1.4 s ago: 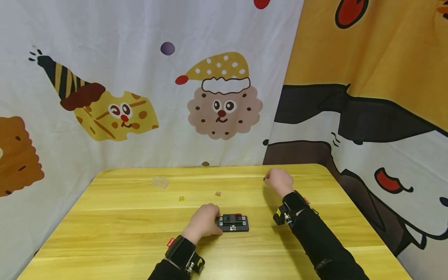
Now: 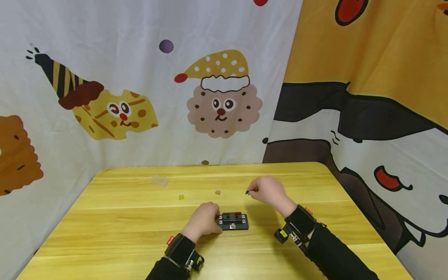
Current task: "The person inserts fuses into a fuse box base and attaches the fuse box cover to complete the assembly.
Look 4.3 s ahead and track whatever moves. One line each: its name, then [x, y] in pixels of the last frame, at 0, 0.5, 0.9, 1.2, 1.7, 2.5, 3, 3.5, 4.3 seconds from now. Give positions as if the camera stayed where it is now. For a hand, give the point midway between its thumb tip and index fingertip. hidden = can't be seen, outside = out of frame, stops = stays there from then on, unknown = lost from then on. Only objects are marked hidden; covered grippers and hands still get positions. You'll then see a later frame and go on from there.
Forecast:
blue blade fuse: [247, 192] [243, 203] [242, 208] [240, 212] [238, 214] stops
right hand: [252, 194] [248, 205] [246, 210] [244, 214] [241, 217] stops

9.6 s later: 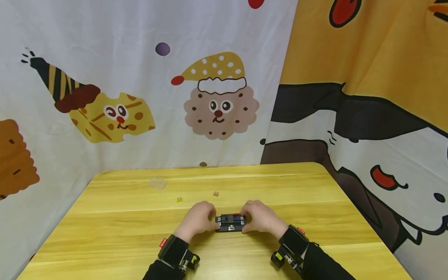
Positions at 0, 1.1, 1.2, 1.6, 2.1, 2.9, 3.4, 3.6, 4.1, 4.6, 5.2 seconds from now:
yellow blade fuse: [179, 200] [179, 200] [179, 200] [179, 200] [179, 200] [179, 199] hidden hidden hidden hidden [189, 196]
left hand: [219, 223] [193, 201] [190, 201] [182, 201] [180, 202] [181, 202] [180, 201] [180, 201] [180, 200] [179, 197] [187, 195]

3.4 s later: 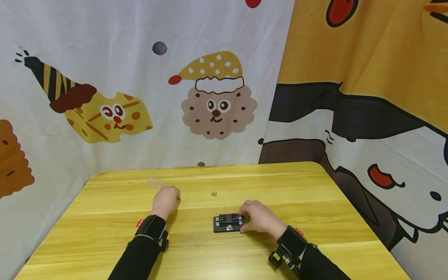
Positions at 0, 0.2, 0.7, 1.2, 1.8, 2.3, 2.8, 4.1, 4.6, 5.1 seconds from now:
yellow blade fuse: hidden hidden hidden hidden [187, 196] [197, 196] [211, 203] hidden hidden hidden
left hand: [178, 201] [178, 201] [178, 201] [176, 198] [185, 195] [200, 198] [214, 204] [224, 214] stops

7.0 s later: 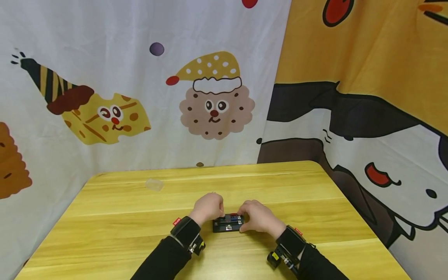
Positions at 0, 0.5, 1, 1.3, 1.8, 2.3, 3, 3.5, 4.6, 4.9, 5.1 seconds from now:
left hand: [224, 215] [224, 215] [224, 215] [224, 215] [224, 215] [220, 205] [214, 198] stops

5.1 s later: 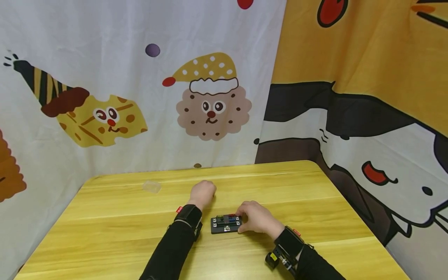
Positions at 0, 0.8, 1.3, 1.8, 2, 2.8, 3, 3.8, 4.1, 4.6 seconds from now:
left hand: [212, 196] [212, 195] [212, 194] [213, 197] [212, 197] [220, 202] [221, 205] [221, 219] stops

